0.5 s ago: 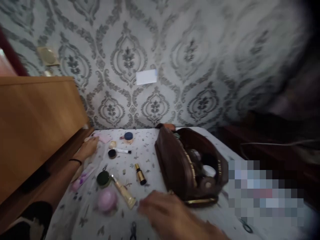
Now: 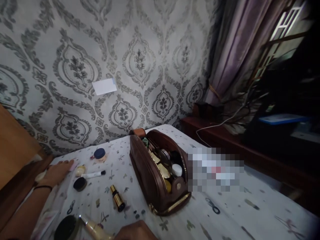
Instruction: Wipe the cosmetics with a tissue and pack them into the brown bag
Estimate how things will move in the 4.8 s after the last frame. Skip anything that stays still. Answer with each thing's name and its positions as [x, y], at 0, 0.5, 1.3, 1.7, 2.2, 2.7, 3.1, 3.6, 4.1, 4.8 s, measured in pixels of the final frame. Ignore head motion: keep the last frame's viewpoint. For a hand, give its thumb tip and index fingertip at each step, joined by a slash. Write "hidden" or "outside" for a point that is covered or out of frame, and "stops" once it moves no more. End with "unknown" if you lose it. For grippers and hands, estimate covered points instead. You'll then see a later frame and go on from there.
pink tube with silver cap: [71, 165] [84, 186] outside outside outside outside outside outside outside outside

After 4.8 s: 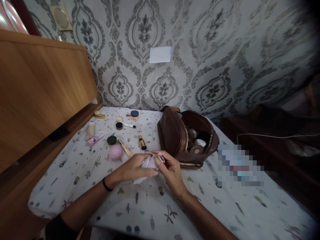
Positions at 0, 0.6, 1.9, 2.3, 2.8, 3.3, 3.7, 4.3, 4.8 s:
white tissue: [143, 171] hidden [134, 144] [134, 144] [123, 147] [137, 147] [129, 150] [128, 149] [135, 146]
pink tube with silver cap: [151, 163] [152, 165] [140, 160] [141, 159] [135, 158] [143, 161] [139, 159] [135, 166] [140, 163]
left hand: [158, 172]/[158, 167] [149, 165]/[155, 156] [139, 145]/[137, 135] [139, 146]/[139, 138] [127, 135]/[126, 141] [140, 147]/[139, 137] [132, 140]/[130, 133] [128, 136]/[129, 138] [138, 145]/[139, 139]
right hand: [154, 158]/[151, 153] [152, 161]/[152, 160] [145, 163]/[142, 167] [146, 162]/[143, 166] [139, 172]/[137, 165] [146, 162]/[140, 164] [147, 164]/[141, 167] [142, 168]/[137, 172] [145, 165]/[139, 167]

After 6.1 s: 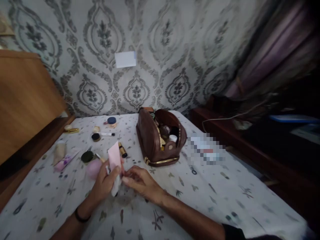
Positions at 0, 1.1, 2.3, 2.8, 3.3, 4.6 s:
white tissue: [115, 185] [133, 173] [151, 116] [149, 116] [147, 116] [146, 116]
pink tube with silver cap: [115, 159] [169, 177] hidden [155, 108] [153, 109] [152, 112]
left hand: [119, 164]/[121, 162] [142, 151]/[137, 161] [158, 116]/[155, 113] [157, 115]/[155, 114] [155, 115]/[154, 114] [152, 113]/[154, 114]
right hand: [121, 179]/[122, 178] [181, 162]/[183, 178] unknown

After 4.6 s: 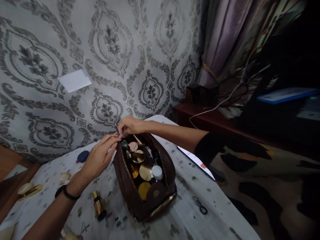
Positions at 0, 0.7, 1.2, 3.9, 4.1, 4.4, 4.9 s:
white tissue: [110, 151] [110, 149] [109, 150] [103, 149] [96, 159] [85, 185] [71, 213]
left hand: [117, 143]/[122, 142] [117, 143]/[121, 140] [116, 143]/[121, 141] [105, 143]/[109, 137] [98, 146]/[102, 141] [88, 166]/[94, 163] [76, 191]/[83, 185]

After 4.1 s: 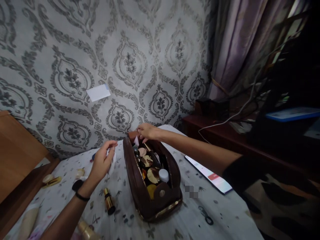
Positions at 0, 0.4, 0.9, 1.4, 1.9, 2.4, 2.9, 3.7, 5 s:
white tissue: [112, 157] [102, 178] [90, 199] hidden hidden hidden [100, 231] outside outside
peach jar with blue lid: [94, 157] [94, 157] [94, 157] [94, 157] [97, 157] [99, 157] [111, 215] outside outside
left hand: [114, 146]/[117, 143] [106, 162]/[110, 161] [95, 181]/[100, 178] [99, 211]/[105, 210] [98, 157]/[96, 151] [102, 159]/[99, 154] [113, 229]/[109, 200] [100, 237]/outside [86, 228]/[104, 223]
right hand: [134, 137]/[134, 137] [138, 140]/[134, 140] [133, 136]/[130, 135] outside [97, 228]/[101, 224] [97, 228]/[101, 227] [109, 200]/[104, 208] unknown

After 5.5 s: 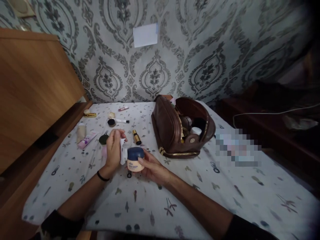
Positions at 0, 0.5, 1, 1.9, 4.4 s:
white tissue: [123, 152] [140, 155] [135, 155] [130, 150] [130, 156]
peach jar with blue lid: [135, 159] [143, 151] [144, 156] [139, 156] [139, 155]
left hand: [119, 130]/[126, 134] [150, 157]/[143, 137] [148, 158]/[146, 142] [137, 147]/[144, 139] [136, 146]/[144, 145]
right hand: [138, 158]/[133, 152] [145, 149]/[139, 144] [151, 143]/[138, 159] [145, 151]/[138, 154] [147, 149]/[140, 143]

